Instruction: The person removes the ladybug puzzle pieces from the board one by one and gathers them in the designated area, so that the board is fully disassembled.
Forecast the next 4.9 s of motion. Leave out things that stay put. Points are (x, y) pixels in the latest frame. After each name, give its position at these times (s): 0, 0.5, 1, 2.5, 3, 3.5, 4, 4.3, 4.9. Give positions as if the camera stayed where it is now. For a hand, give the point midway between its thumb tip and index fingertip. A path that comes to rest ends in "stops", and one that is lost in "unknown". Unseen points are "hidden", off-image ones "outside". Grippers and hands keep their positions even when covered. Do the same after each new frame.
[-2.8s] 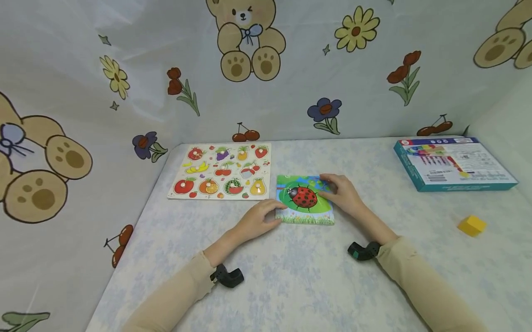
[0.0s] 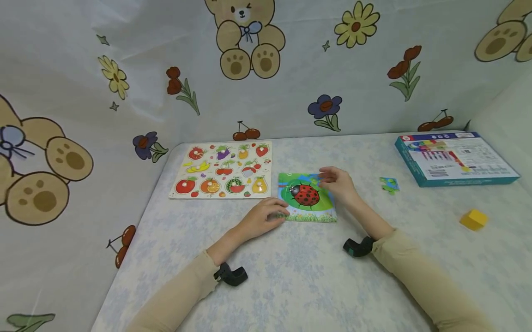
blue edge puzzle piece with red tips: (305, 180) (305, 180) (305, 179) (305, 180) (322, 174) (360, 181) stops
left hand: (291, 219) (292, 218) (291, 218) (307, 221) stops
right hand: (325, 177) (314, 183) (313, 181) (316, 178) (338, 169) (376, 174) (312, 180) (297, 182) (296, 175)

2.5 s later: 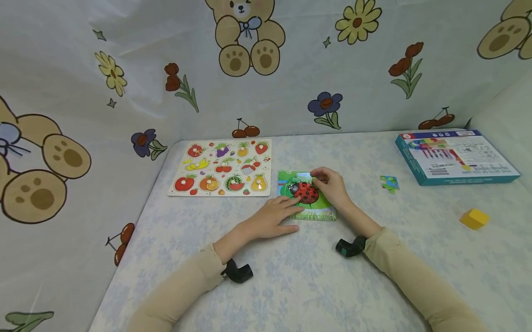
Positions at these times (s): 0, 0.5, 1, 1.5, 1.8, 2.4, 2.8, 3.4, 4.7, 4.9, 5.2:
blue edge puzzle piece with red tips: (305, 178) (322, 173) (360, 180) stops
green leafy corner puzzle piece: (287, 179) (287, 179) (287, 179) (287, 179) (287, 179) (288, 177) (328, 170) (338, 177) stops
right hand: (316, 177) (338, 168) (376, 173) (312, 178) (297, 180) (296, 174) (334, 165) (346, 170) (327, 189) stops

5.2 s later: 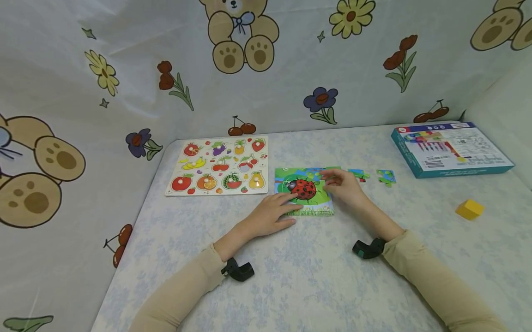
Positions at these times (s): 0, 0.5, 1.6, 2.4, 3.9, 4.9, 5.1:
red and light green edge puzzle piece: (320, 191) (320, 191) (319, 188) (392, 197) stops
red black-spotted puzzle piece: (303, 191) (303, 191) (303, 191) (303, 191) (303, 190) (363, 194) (362, 195)
left hand: (304, 215) (314, 220) (317, 222) (315, 217) unknown
right hand: (326, 181) (325, 184) (328, 179) (403, 186) (311, 182) (370, 184) (351, 183)

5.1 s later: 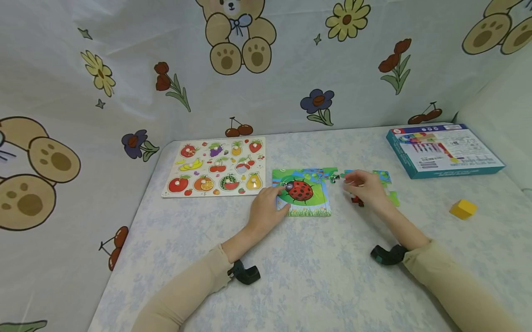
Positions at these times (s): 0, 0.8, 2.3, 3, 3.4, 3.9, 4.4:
green edge puzzle piece with ladybug face: (283, 192) (284, 190) (338, 194) hidden hidden (337, 195) (337, 195)
green and white grass corner puzzle piece: (321, 208) (321, 208) (321, 208) (321, 208) (320, 205) (383, 214) (398, 222)
left hand: (292, 197) (288, 193) (308, 215) (308, 216) (308, 216) (302, 209) (299, 205)
right hand: (348, 183) (291, 189) (345, 185) (324, 202) (328, 194) (388, 203) (388, 204)

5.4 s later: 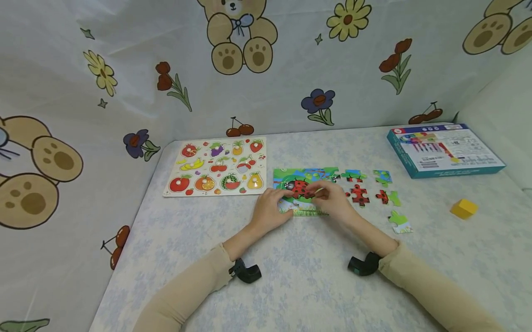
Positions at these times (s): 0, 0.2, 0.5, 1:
green and white grass edge puzzle piece: (305, 207) (329, 208) (368, 220) hidden
right hand: (315, 196) (338, 199) (373, 209) unknown

